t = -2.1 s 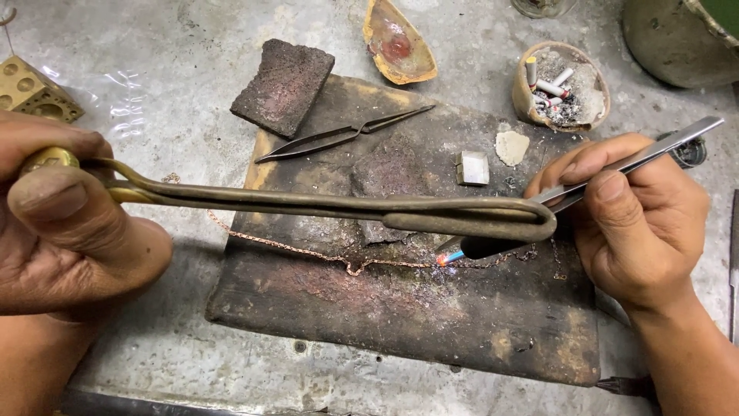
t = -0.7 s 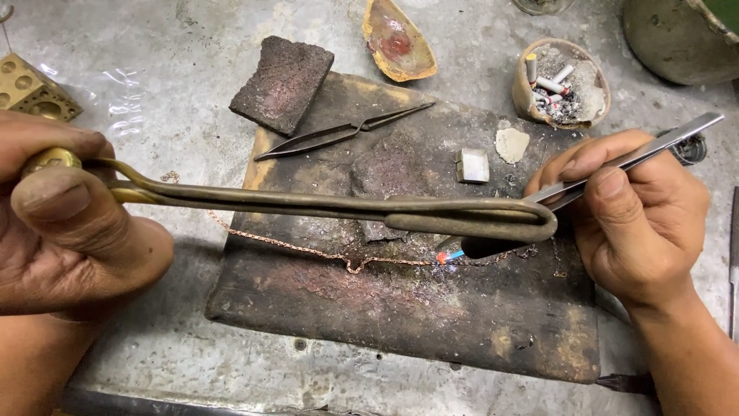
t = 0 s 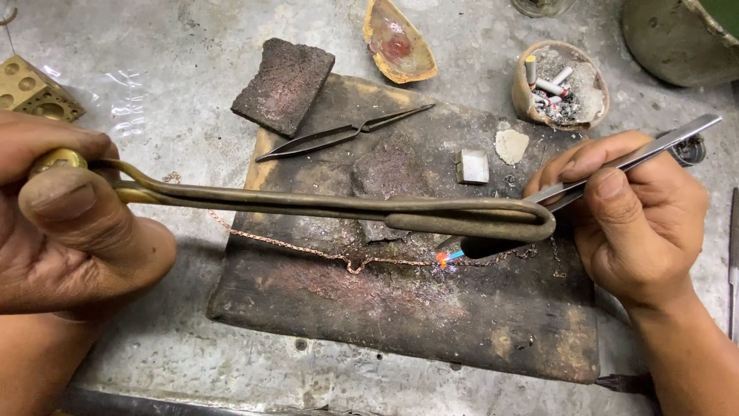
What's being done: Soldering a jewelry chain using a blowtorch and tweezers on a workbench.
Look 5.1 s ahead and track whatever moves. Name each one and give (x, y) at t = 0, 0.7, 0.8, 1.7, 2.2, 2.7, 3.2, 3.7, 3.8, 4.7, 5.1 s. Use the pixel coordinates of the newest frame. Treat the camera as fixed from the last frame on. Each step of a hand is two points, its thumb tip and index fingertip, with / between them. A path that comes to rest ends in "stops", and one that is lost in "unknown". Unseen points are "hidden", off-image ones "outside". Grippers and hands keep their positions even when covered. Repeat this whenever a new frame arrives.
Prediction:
long brass blowtorch: (300, 205) (302, 205) (302, 205) (301, 203) (295, 166) (279, 162) (275, 175) (277, 174) (277, 174) (271, 166) (277, 178)
long shiny steel tweezers: (606, 172) (604, 174) (603, 174) (604, 176) (621, 199) (593, 197) (586, 195) stops
left hand: (58, 173)/(100, 144) (53, 178)/(101, 149) (51, 176)/(101, 148) (67, 171)/(99, 145) (79, 137)/(99, 125) (12, 141)/(38, 115) (16, 156)/(41, 131) (14, 160)/(44, 136) (14, 159)/(46, 135) outside/(43, 130) (12, 155)/(46, 138)
right hand: (605, 180)/(574, 170) (602, 181)/(573, 170) (603, 180)/(574, 169) (604, 180)/(577, 170) (643, 186)/(620, 180) (604, 205)/(619, 186) (597, 200)/(606, 185) stops

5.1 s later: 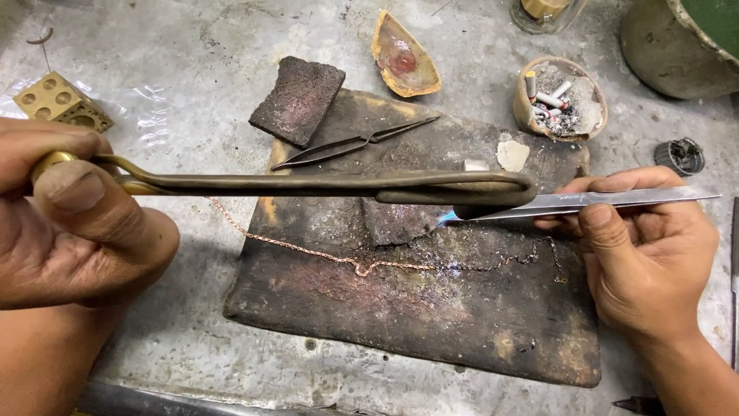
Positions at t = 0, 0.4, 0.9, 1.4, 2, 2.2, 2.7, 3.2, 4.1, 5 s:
long brass blowtorch: (291, 186) (292, 182) (293, 182) (290, 181) (281, 165) (282, 163) (280, 160) (278, 171) (280, 171) (304, 214)
long shiny steel tweezers: (582, 202) (582, 203) (584, 202) (582, 202) (580, 202) (580, 202) (578, 202) (652, 193) (638, 200) (593, 212)
left hand: (65, 164)/(88, 149) (70, 163)/(91, 145) (73, 163)/(94, 147) (72, 158)/(90, 144) (51, 144)/(79, 136) (55, 144)/(79, 136) (62, 142)/(77, 132) (61, 147)/(93, 144) (67, 150)/(96, 145) (112, 178)/(115, 165)
right hand: (591, 207)/(603, 194) (592, 208)/(603, 194) (593, 208)/(603, 194) (591, 208)/(603, 193) (591, 206)/(600, 194) (594, 207)/(603, 193) (592, 206)/(603, 192) (652, 188)/(663, 181) (624, 198)/(640, 189) (598, 200)/(588, 203)

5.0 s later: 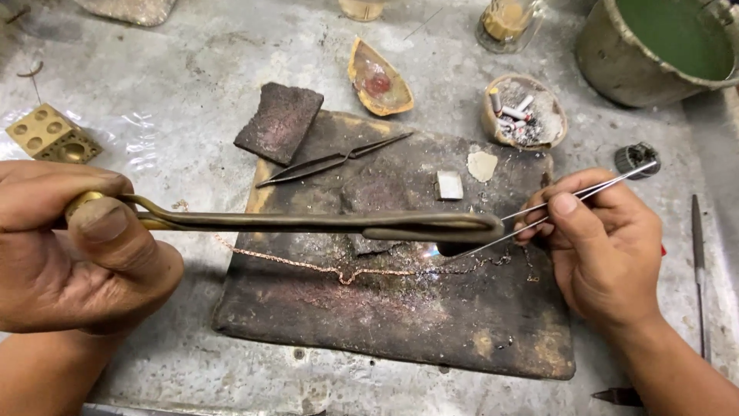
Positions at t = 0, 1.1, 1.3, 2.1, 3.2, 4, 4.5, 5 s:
left hand: (107, 195)/(108, 183) (93, 202)/(106, 188) (92, 202)/(105, 187) (78, 215)/(109, 189) (90, 209)/(112, 185) (79, 212)/(105, 184) (77, 212)/(107, 185) (87, 217)/(110, 186)
right hand: (557, 198)/(550, 202) (541, 201)/(536, 201) stops

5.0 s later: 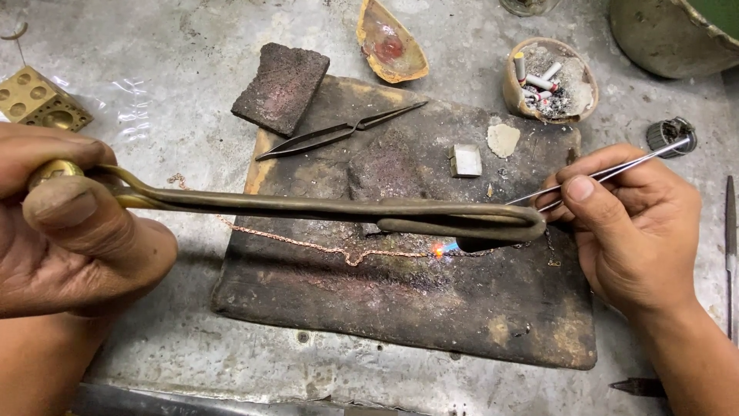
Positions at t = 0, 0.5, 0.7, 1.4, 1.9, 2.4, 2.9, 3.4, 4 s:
long brass blowtorch: (292, 207) (292, 206) (292, 206) (265, 168) (261, 166) (256, 157) stops
long shiny steel tweezers: (581, 185) (581, 184) (581, 184) (573, 181) (570, 177) stops
left hand: (60, 185)/(92, 153) (57, 184)/(92, 153) (57, 185)/(92, 156) (5, 172)/(41, 168) outside/(36, 178) outside/(38, 173) outside/(36, 146) outside/(39, 148) outside/(39, 163)
right hand: (571, 181)/(567, 178) (571, 179)/(567, 179) (571, 182)/(569, 179) (589, 180)/(582, 169) (587, 180)/(585, 168) (586, 181)/(585, 167) (586, 181)/(587, 167) (585, 179)/(581, 169) (586, 177)/(580, 167)

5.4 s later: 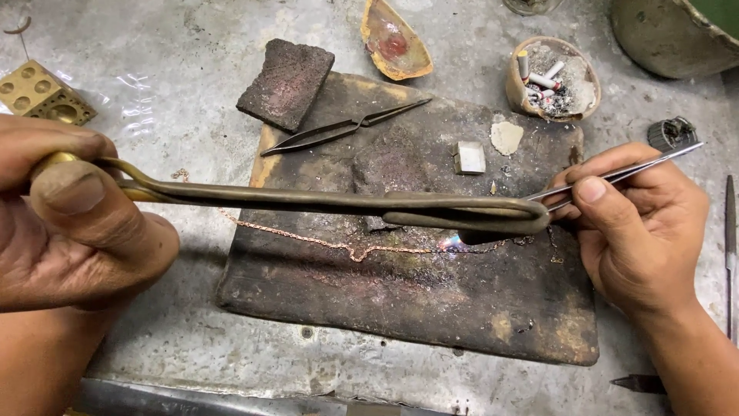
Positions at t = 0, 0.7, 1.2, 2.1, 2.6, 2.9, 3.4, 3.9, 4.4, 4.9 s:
long brass blowtorch: (294, 200) (297, 202) (298, 205) (295, 203) (297, 204) (298, 204) (296, 202) (284, 172) (282, 176) (274, 161)
long shiny steel tweezers: (589, 186) (587, 187) (587, 188) (589, 187) (588, 188) (588, 188) (590, 188) (583, 178) (576, 178) (573, 179)
left hand: (66, 166)/(93, 148) (63, 169)/(95, 150) (67, 169)/(97, 152) (68, 170)/(99, 152) (73, 169)/(99, 151) (71, 169)/(100, 152) (72, 169)/(99, 150) (52, 154)/(84, 136) (43, 158)/(60, 139) (30, 147)/(59, 132)
right hand: (583, 184)/(579, 180) (581, 183)/(578, 179) (582, 183)/(579, 178) (582, 182)/(579, 179) (583, 184)/(580, 179) (582, 182)/(580, 179) (584, 183)/(581, 180) (598, 179)/(587, 170) (588, 183)/(586, 168) (589, 182)/(588, 168)

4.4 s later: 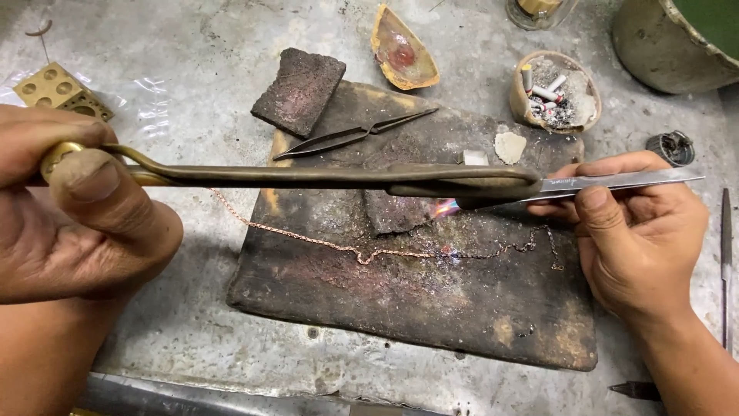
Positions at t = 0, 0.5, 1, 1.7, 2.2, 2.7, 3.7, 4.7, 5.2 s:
long brass blowtorch: (298, 178) (291, 163) (269, 139) (267, 138) (272, 148) (270, 152) (308, 208) stops
long shiny steel tweezers: (577, 186) (575, 187) (573, 187) (572, 186) (627, 176) (621, 180) (598, 202) (592, 199) (593, 198)
left hand: (83, 155)/(93, 137) (73, 145)/(93, 131) (23, 136)/(59, 152) (23, 125)/(67, 136) (28, 133)/(62, 125) (31, 135)/(65, 126) (93, 173)/(110, 159) (76, 176)/(116, 175) (81, 178)/(115, 171)
right hand: (589, 191)/(587, 176) (591, 190)/(589, 177) (590, 189)/(588, 177) (589, 188)/(585, 177) (642, 176)/(643, 168) (619, 174)/(628, 168) (593, 194)/(587, 199) (583, 193)/(578, 194) (584, 193)/(579, 195)

